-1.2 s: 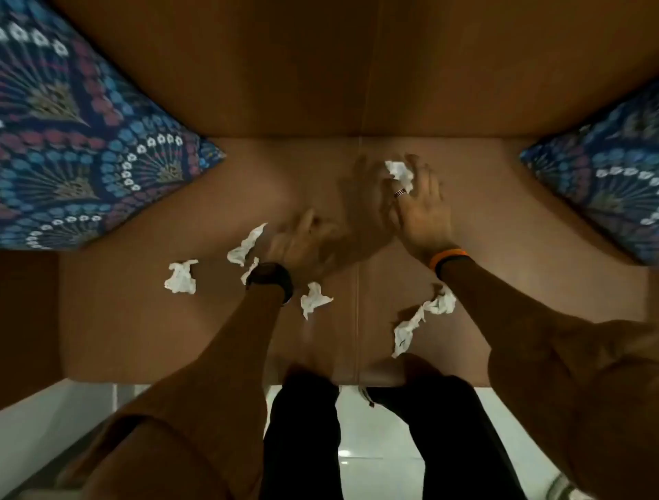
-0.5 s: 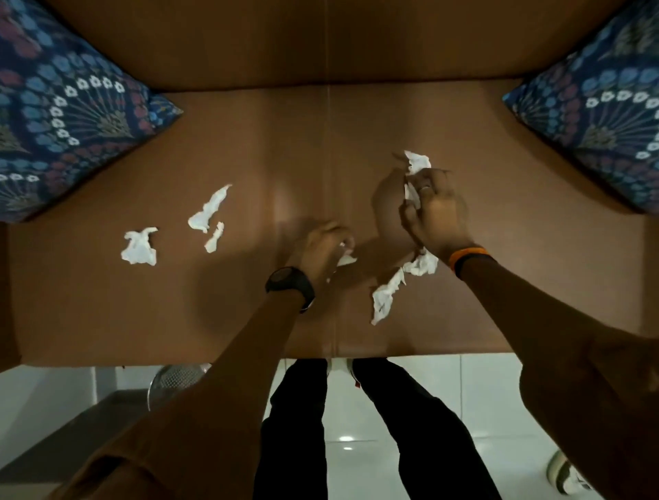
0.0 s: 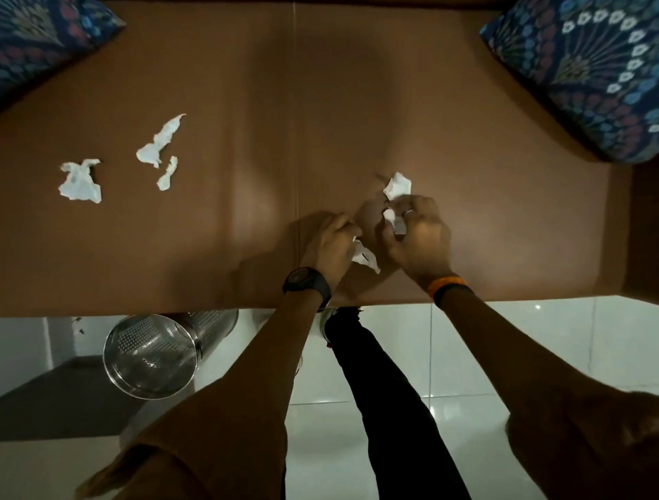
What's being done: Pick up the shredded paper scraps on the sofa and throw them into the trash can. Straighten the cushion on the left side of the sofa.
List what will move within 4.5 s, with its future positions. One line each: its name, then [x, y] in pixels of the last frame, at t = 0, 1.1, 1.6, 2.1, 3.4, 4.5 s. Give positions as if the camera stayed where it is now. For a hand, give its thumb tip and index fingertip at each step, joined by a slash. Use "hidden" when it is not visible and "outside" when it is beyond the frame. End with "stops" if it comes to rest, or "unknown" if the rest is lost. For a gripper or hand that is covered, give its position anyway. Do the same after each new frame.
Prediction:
crumpled white paper scrap: [397, 188] [137, 342] hidden hidden hidden hidden
wide white paper scrap: [79, 181] [79, 181] [79, 181] [113, 193] hidden hidden
long white paper scrap: [160, 141] [160, 141] [160, 141] [142, 194] hidden hidden
blue patterned cushion: [46, 41] [46, 41] [46, 41] [46, 41] [46, 41] outside
left hand: [344, 242]/[353, 235] [140, 350]/[123, 335] [83, 235]/[69, 209] [93, 217]/[99, 206] [6, 258]/outside outside
right hand: [392, 222]/[397, 214] [155, 359]/[146, 340] [136, 226]/[126, 198] [134, 206]/[142, 203] [11, 255]/outside [40, 14]/outside

